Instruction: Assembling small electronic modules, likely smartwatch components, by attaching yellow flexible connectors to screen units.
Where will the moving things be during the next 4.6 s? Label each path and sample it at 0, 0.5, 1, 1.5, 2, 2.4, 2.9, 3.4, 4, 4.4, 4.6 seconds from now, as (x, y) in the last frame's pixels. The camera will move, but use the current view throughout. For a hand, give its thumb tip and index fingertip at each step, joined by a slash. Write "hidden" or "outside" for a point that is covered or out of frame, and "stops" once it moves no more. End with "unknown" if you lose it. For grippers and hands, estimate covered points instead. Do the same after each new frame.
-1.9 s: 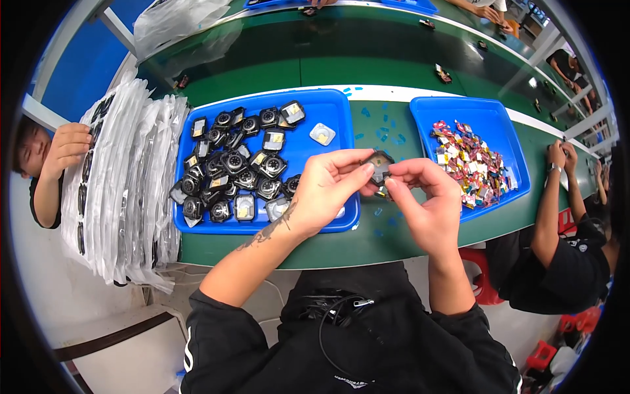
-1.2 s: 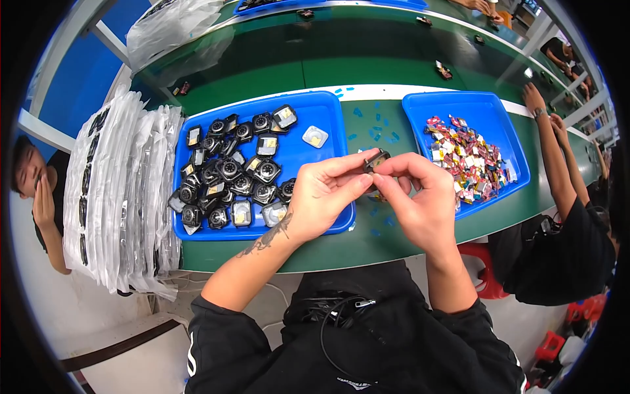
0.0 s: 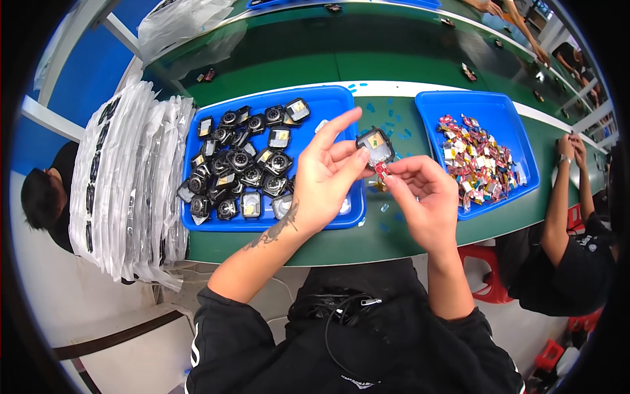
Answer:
black smartwatch case: (375, 147) (378, 159) (373, 163) (381, 156) (361, 160) (362, 57) (386, 53) stops
red circuit board with battery: (381, 172) (388, 187) (393, 170) (394, 165) (371, 162) (358, 51) (383, 48) stops
black smartwatch case: (279, 138) (279, 138) (279, 138) (279, 138) (279, 138) (287, 134) (299, 130) (326, 140) (354, 147) (347, 146) (332, 136)
red circuit board with battery: hidden hidden hidden hidden hidden hidden hidden hidden (426, 154) (389, 160) (383, 155)
left hand: (365, 152)/(369, 125) (373, 181)/(385, 166) (381, 184)/(383, 177) (383, 182)/(388, 160) (377, 173)/(379, 137) (285, 140)/(274, 131) (298, 133)/(297, 125) (332, 137)/(339, 127) (380, 178)/(385, 155) (370, 171)/(376, 155) (363, 154)/(366, 147)
right hand: (389, 180)/(391, 168) (398, 182)/(399, 173) (397, 181)/(408, 166) (394, 177)/(415, 162) (386, 171)/(401, 144) (373, 70)/(383, 55) (428, 49)/(429, 51) (458, 118)/(465, 118) (437, 144)/(437, 150) (401, 154)/(401, 156) (407, 149)/(406, 149)

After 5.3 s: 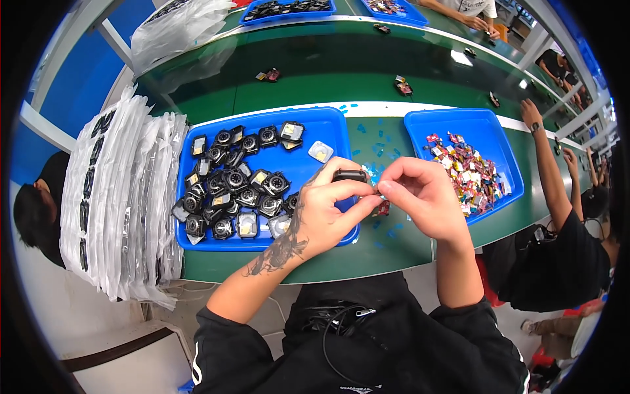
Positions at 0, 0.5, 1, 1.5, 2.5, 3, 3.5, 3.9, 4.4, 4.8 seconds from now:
black smartwatch case: (349, 177) (351, 183) (344, 171) (334, 167) (359, 173) (369, 165) (370, 168) (373, 170) (380, 182) (362, 159)
red circuit board with battery: (381, 202) (385, 195) (382, 193) (376, 184) (394, 173) (387, 184) (379, 188) (387, 190) (392, 204) (389, 190)
left hand: (375, 202)/(372, 191) (373, 204)/(370, 193) (369, 196)/(366, 186) (361, 185)/(358, 179) (368, 195)/(376, 163) (359, 184)/(361, 144) (365, 187)/(369, 156) (366, 189)/(372, 160) (364, 188)/(376, 164) (350, 166)/(354, 145)
right hand: (382, 187)/(379, 189) (381, 181)/(379, 191) (392, 165)/(399, 164) (400, 169)/(400, 151) (395, 173)/(394, 168) (373, 183)/(373, 171) (375, 182)/(377, 175) (376, 184)/(382, 179) (374, 186)/(399, 171) (394, 189)/(408, 167)

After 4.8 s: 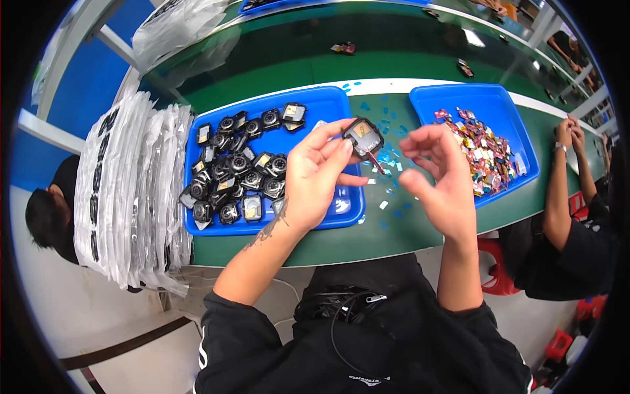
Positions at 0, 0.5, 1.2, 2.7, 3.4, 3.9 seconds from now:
black smartwatch case: (363, 137) (357, 145) (357, 156) (371, 152) (363, 53) (383, 59)
red circuit board with battery: (375, 163) (371, 168) (372, 173) (369, 163) (357, 58) (379, 61)
black smartwatch case: (279, 164) (279, 164) (279, 164) (279, 164) (286, 147) (294, 129)
left hand: (351, 145)/(356, 123) (358, 168)/(379, 151) (366, 174)/(377, 161) (375, 177)/(376, 146) (296, 176)/(283, 150) (296, 129)/(307, 105)
right hand: (397, 167)/(412, 144) (393, 173)/(391, 159) (398, 167)/(395, 166) (387, 174)/(403, 144) (372, 67)/(381, 52) (398, 47)/(403, 45)

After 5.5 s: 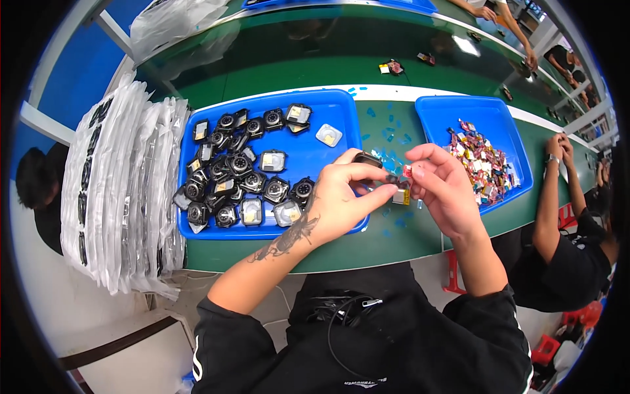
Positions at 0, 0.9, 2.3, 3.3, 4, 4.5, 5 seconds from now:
black smartwatch case: (368, 162) (353, 158) (374, 172) (363, 160) (382, 157) (383, 156) (388, 159)
red circuit board with battery: (406, 179) (383, 187) (394, 197) (388, 180) (381, 183) (379, 188) (381, 192)
left hand: (392, 194)/(388, 178) (374, 173)/(377, 176) (388, 199)/(386, 191) (383, 186)/(382, 177) (376, 171)/(382, 148) stops
right hand: (415, 170)/(408, 157) (428, 174)/(432, 153) (403, 189)/(401, 192) (388, 184)/(388, 171) (386, 172)/(389, 165) (384, 170)/(388, 165) (386, 171)/(391, 169)

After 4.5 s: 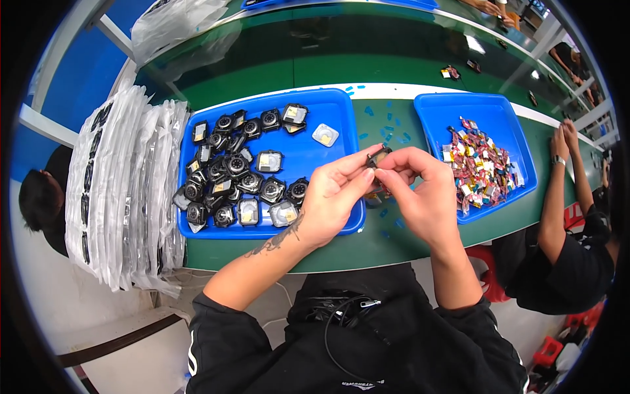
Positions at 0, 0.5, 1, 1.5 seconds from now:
black smartwatch case: (379, 158) (383, 160) (387, 171) (370, 152)
left hand: (372, 173)/(380, 149) (374, 175)/(380, 151) (368, 177)/(382, 148) (358, 161)/(364, 127)
right hand: (382, 171)/(386, 166) (384, 172)/(388, 171) (379, 178)/(406, 156) (399, 186)/(417, 160)

